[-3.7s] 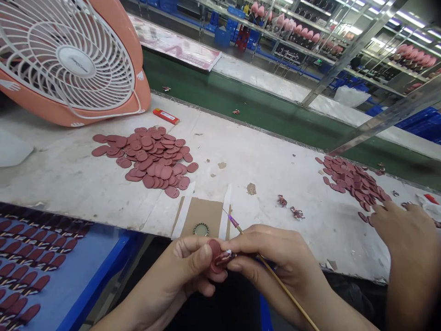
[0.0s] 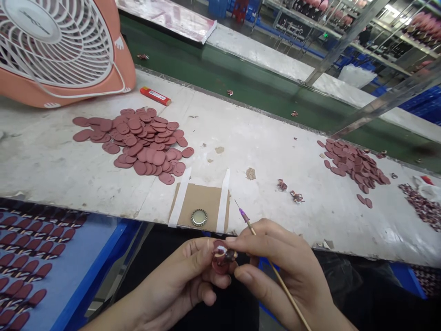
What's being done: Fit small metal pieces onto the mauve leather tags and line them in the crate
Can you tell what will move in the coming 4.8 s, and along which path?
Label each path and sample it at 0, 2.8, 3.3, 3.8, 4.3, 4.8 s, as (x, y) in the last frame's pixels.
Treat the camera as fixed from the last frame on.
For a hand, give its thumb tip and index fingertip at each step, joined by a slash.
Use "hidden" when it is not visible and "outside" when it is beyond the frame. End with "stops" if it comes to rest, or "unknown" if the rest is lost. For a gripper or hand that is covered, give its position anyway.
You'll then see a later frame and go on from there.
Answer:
wooden applicator stick with purple tip: (274, 269) hidden hidden hidden (267, 254) (228, 269)
mauve oval leather tag: (220, 257) (43, 291) (45, 288) hidden hidden hidden
small metal piece with strap: (225, 254) (24, 307) (28, 300) hidden hidden hidden
left hand: (221, 246)/(232, 256) (44, 299)/(51, 287) (36, 299)/(50, 287) (51, 268)/(48, 254) (159, 204)/(163, 195) (179, 257)/(188, 250)

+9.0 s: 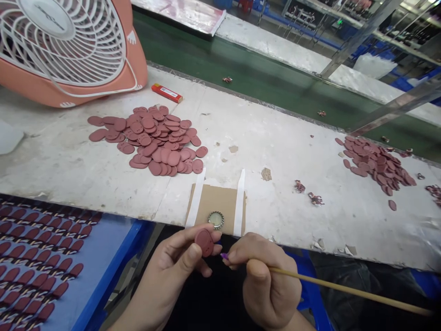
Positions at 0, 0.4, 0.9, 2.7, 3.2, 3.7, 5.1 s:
wooden applicator stick with purple tip: (324, 284) (318, 284) (285, 236) (307, 86) (297, 92) (373, 277) (326, 312)
mauve oval leather tag: (204, 242) (205, 244) (193, 240) hidden hidden (257, 250) (256, 273)
small metal piece with strap: (227, 80) (227, 80) (227, 80) (227, 80) (322, 49) (290, 231) (252, 270)
left hand: (203, 238)/(210, 227) (205, 240)/(211, 229) (193, 233)/(199, 225) unknown
right hand: (255, 267)/(231, 265) (244, 262)/(223, 262) (234, 223)/(224, 228) (291, 74)/(294, 80) (288, 77)/(291, 78) (307, 245)/(306, 232) (278, 279)/(266, 273)

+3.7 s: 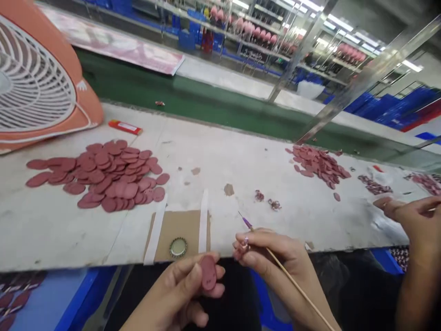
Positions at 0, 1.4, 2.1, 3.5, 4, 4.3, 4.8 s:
wooden applicator stick with purple tip: (286, 272) (258, 319) (252, 321) hidden hidden outside (231, 308)
mauve oval leather tag: (208, 273) (207, 299) (203, 300) outside outside outside (192, 304)
small metal piece with strap: (243, 245) (220, 296) (214, 298) outside outside outside outside
left hand: (206, 265)/(215, 266) (207, 285)/(220, 299) (207, 286)/(218, 293) outside/(209, 311) outside/(207, 316) outside/(206, 320) (194, 309)/(204, 289)
right hand: (244, 257)/(240, 245) (224, 299)/(211, 296) (220, 299)/(206, 303) unknown

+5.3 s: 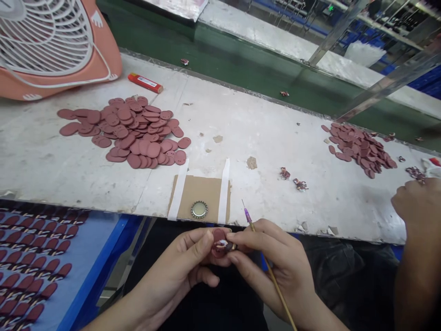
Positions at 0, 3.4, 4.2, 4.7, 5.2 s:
wooden applicator stick with purple tip: (271, 272) (249, 257) (259, 248) (248, 249) (235, 254)
mauve oval leather tag: hidden hidden (115, 133) (197, 210) (174, 247)
left hand: (216, 234)/(228, 239) (120, 147)/(131, 146) (110, 134)/(120, 135) (191, 202)/(196, 203) (182, 254)/(178, 233)
right hand: (234, 252)/(228, 240) (231, 245)/(224, 245) (243, 234)/(236, 231) (221, 219)/(216, 209) (215, 236)/(212, 209)

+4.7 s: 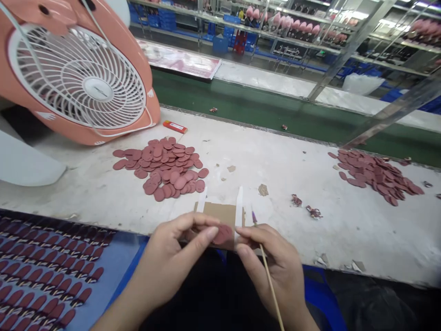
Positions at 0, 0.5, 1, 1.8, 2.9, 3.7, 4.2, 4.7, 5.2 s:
wooden applicator stick with purple tip: (268, 273) (257, 278) (280, 250) (271, 298) (276, 261) (277, 289) (289, 254) (280, 246) (306, 273)
mauve oval leather tag: (222, 234) (205, 266) (178, 249) (213, 265) (186, 251) (206, 261) (200, 253) (195, 251) (204, 255)
left hand: (217, 227)/(219, 228) (211, 274)/(208, 254) (172, 246)/(187, 231) (214, 267)/(221, 251) (187, 247)/(190, 238) (208, 259)/(213, 246) (204, 250)/(207, 241) (197, 249)/(200, 240) (206, 252)/(209, 242)
right hand: (242, 244)/(237, 234) (237, 259)/(234, 234) (232, 239)/(224, 239) (252, 296)/(232, 281) (229, 241)/(220, 243) (239, 276)/(220, 272) (245, 245)/(230, 246) (233, 233)/(224, 238) (250, 259)/(231, 257)

